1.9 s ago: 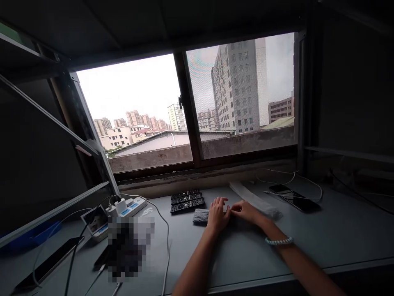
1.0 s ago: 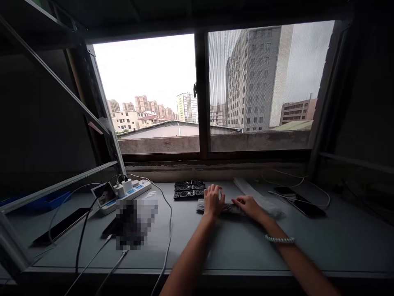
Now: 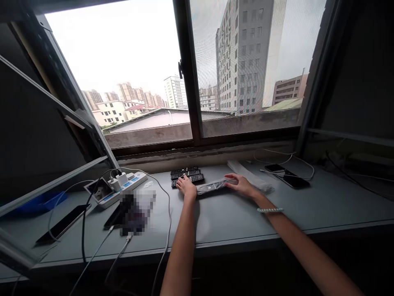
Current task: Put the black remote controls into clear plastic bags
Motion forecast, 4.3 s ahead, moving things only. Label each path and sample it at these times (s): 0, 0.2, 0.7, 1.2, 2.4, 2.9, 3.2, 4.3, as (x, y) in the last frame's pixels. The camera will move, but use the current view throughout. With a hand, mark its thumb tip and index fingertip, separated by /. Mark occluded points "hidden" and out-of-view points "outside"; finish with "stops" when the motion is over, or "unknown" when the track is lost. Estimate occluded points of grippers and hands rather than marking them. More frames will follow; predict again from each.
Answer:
black remote control: (190, 181) (191, 180) (193, 179) (193, 166) (196, 165) (210, 174) (198, 171) (182, 167)
clear plastic bag: (249, 176) (249, 176) (246, 176) (244, 162) (251, 164) (248, 171) (240, 159) (207, 173)
left hand: (187, 185)/(186, 178) (186, 185)/(186, 179) (187, 186)/(189, 181) (189, 174)/(186, 169) (194, 170)/(192, 168) (205, 179)/(203, 174) (198, 175)/(192, 172) (185, 169)/(180, 172)
right hand: (226, 183)/(225, 177) (238, 174)/(237, 171) (247, 177)/(245, 177) (247, 166)/(246, 165) (253, 174)/(251, 169) (250, 173)/(248, 176) (234, 170)/(236, 164) (216, 181)/(215, 177)

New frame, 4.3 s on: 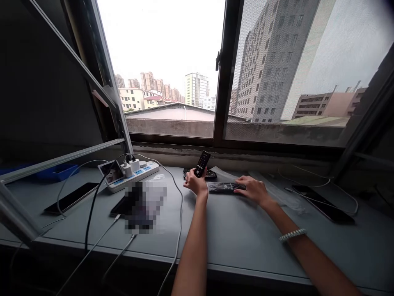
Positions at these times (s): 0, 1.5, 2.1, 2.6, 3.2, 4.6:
black remote control: (201, 165) (250, 173) (246, 171) (243, 169) (256, 163) (261, 176)
clear plastic bag: (231, 178) (218, 194) (204, 192) stops
left hand: (204, 168)/(197, 170) (239, 209)/(249, 198) (232, 180)/(232, 184) (226, 179)/(225, 177) (227, 177)/(227, 178) (239, 188)/(238, 181)
right hand: (235, 188)/(233, 184) (264, 172)/(257, 168) (250, 173)/(249, 164) (256, 180)/(242, 176) (263, 170)/(264, 163) (272, 167)/(275, 164)

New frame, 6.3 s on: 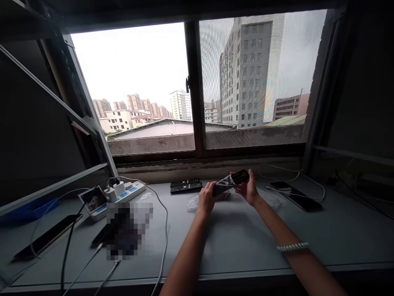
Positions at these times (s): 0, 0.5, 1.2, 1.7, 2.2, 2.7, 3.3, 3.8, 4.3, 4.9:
black remote control: (228, 183) (226, 183) (215, 192) (209, 197) (212, 198) (223, 206) (217, 207) (208, 206) stops
clear plastic bag: (208, 195) (206, 196) (205, 198) (209, 196) (215, 196) (228, 205) (222, 206) (211, 206) stops
clear plastic bag: hidden hidden hidden hidden hidden (249, 188) (248, 188) (249, 188) (244, 178) (236, 176)
left hand: (223, 193)/(218, 185) (224, 191)/(219, 183) (226, 193)/(221, 186) (230, 194)/(224, 185) (234, 196)/(229, 182) (249, 218)/(247, 204) (242, 209)/(236, 189) (235, 201)/(225, 189) (233, 199)/(224, 191) (212, 188)/(209, 183)
right hand: (247, 170)/(231, 174) (245, 172)/(232, 172) (233, 182)/(233, 178) (229, 188)/(224, 182) (229, 187)/(226, 181) (247, 174)/(244, 173) (252, 184)/(250, 181) (250, 193)/(250, 191) (248, 179)/(246, 179) (242, 177)/(240, 176)

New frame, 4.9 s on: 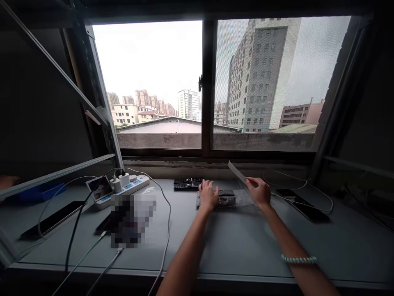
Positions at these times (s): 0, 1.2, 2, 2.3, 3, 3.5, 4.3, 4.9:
black remote control: (188, 187) (194, 186) (241, 183) (248, 178) (246, 177) (245, 177) (246, 172) (238, 177)
clear plastic bag: (243, 178) (227, 183) (230, 194) (230, 194) (218, 194) (207, 191) (200, 197) (193, 194)
left hand: (216, 187)/(214, 183) (193, 191)/(189, 183) (238, 193)/(236, 181) (248, 208)/(244, 193) (238, 206)/(240, 205) (220, 185)/(224, 185) (223, 195)/(225, 188) (213, 187)/(216, 190)
right hand: (249, 179)/(246, 178) (234, 187)/(231, 186) (247, 174)/(240, 177) (262, 177)/(257, 180) (256, 177)/(254, 180) (256, 178)/(254, 181) (246, 176)/(250, 171) (247, 186)/(237, 181)

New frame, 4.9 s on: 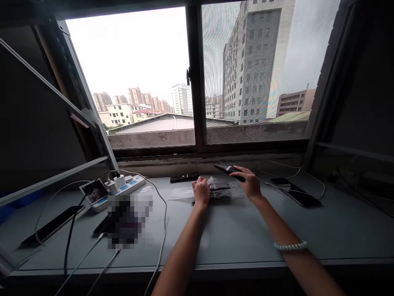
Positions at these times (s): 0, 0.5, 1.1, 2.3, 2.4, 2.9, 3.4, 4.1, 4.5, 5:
black remote control: (231, 171) (230, 169) (232, 170) (237, 178) (237, 178) (228, 182) (215, 189) (227, 176) (219, 180) (212, 186)
clear plastic bag: (188, 192) (189, 192) (188, 193) (191, 194) (191, 195) (188, 199) (192, 195) (209, 187) (211, 184) (213, 185)
left hand: (208, 183)/(210, 185) (212, 182)/(210, 182) (211, 184)/(210, 176) (220, 190)/(221, 182) (221, 191)/(221, 183) (218, 190)/(217, 183) (223, 188)/(221, 184) (220, 184)/(215, 180) (220, 184)/(216, 175) (222, 189)/(222, 176)
right hand: (240, 179)/(230, 175) (242, 178)/(231, 178) (234, 175)/(236, 170) (248, 168)/(249, 165) (247, 168)/(247, 166) (238, 171)/(233, 176) (221, 184)/(218, 181) (245, 165)/(234, 166) (233, 169)/(228, 177) (228, 180)/(225, 174)

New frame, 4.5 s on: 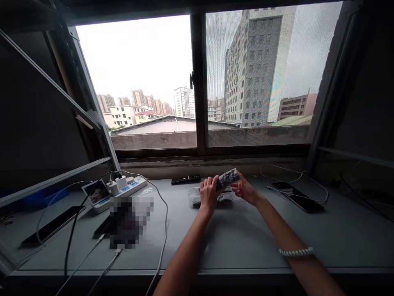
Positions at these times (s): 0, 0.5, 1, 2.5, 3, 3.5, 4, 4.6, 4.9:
black remote control: (220, 183) (214, 188) (209, 192) (215, 211) stops
clear plastic bag: (212, 187) (215, 187) (213, 190) (218, 212) stops
left hand: (222, 187)/(218, 177) (224, 191)/(224, 178) (226, 192)/(228, 176) (244, 207)/(242, 204) (247, 205)/(236, 189) (245, 206)/(230, 196) (244, 204)/(231, 194) (244, 203)/(232, 188) (243, 204)/(230, 190)
right hand: (236, 172)/(230, 180) (230, 182)/(227, 177) (228, 181)/(225, 182) (253, 171)/(249, 171) (250, 172)/(247, 172) (251, 173)/(248, 173) stops

